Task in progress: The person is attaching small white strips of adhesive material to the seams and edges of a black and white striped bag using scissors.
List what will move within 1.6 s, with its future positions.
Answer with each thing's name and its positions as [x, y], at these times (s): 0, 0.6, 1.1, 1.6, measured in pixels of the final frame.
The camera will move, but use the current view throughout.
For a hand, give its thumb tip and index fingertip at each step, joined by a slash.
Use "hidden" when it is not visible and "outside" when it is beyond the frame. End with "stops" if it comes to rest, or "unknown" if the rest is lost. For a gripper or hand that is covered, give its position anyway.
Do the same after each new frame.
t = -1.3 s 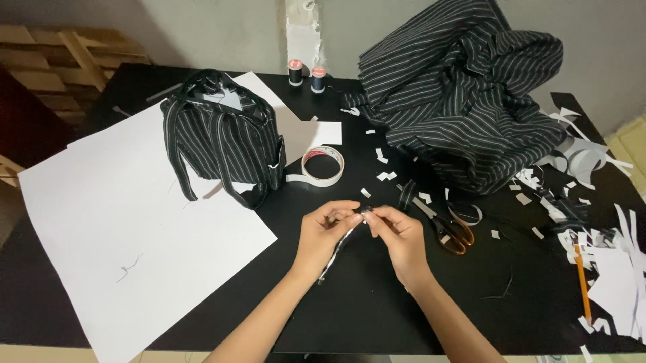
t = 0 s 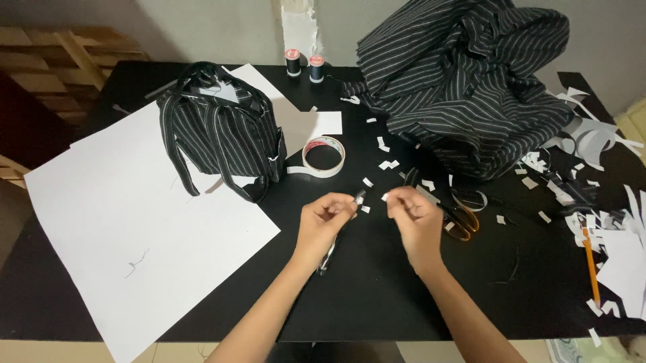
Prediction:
narrow black striped fabric strip with white tape: [336, 238] [347, 239] [353, 247] [343, 248]
small white piece of tape backing: [386, 197] [379, 226] [379, 226] hidden
left hand: [357, 208]/[358, 202] [367, 213]/[372, 207] [369, 216]/[373, 211] [360, 212]/[366, 215]
right hand: [390, 200]/[385, 201] [372, 208]/[368, 205] [370, 211]/[369, 209] [366, 221]/[359, 210]

